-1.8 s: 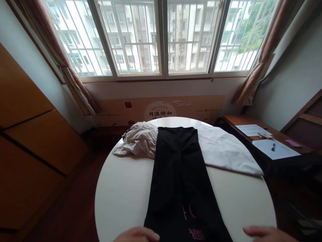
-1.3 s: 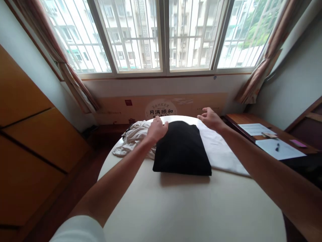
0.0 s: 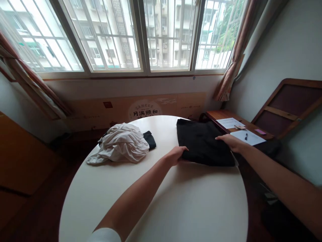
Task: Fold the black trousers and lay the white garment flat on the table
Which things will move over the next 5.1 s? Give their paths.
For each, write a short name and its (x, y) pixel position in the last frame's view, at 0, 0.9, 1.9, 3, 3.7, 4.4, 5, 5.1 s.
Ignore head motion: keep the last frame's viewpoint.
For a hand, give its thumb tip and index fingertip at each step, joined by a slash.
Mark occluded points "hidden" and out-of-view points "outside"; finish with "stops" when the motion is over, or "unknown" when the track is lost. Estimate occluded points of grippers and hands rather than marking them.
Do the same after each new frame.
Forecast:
black trousers: (204, 143) (196, 143) (186, 136) stops
white T-shirt: (121, 144) (121, 144) (127, 141) (136, 170) (157, 199) (153, 188) (151, 185) (146, 188)
right hand: (215, 137)/(216, 136) (207, 139)/(214, 134) (181, 144)/(185, 137) (179, 140)/(179, 136) (187, 141)/(184, 137) (180, 145)/(181, 145) (179, 145)/(180, 144) (172, 154)/(174, 142)

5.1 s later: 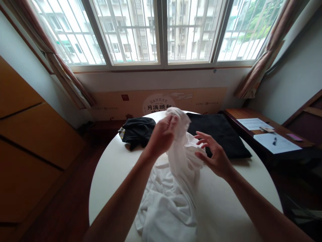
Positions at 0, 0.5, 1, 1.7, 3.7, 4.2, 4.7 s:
white T-shirt: (172, 182) (195, 179) (186, 177) (185, 173) hidden hidden (177, 172)
left hand: (178, 117)/(180, 128) (186, 155)/(188, 156) (163, 124)/(162, 132) (156, 133)/(152, 132) unknown
right hand: (195, 150)/(196, 137) (252, 128)/(231, 131) unknown

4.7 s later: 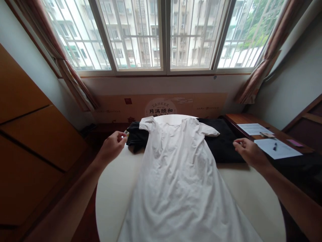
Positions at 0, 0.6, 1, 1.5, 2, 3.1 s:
white T-shirt: (180, 175) (178, 164) (177, 166) (177, 166) (176, 162) (176, 161)
left hand: (129, 139)/(127, 138) (143, 119)/(141, 119) (133, 124)/(127, 120) (164, 126)/(161, 124) (162, 125)/(163, 122) (166, 119)/(166, 117)
right hand: (234, 143)/(234, 144) (203, 123)/(205, 122) unknown

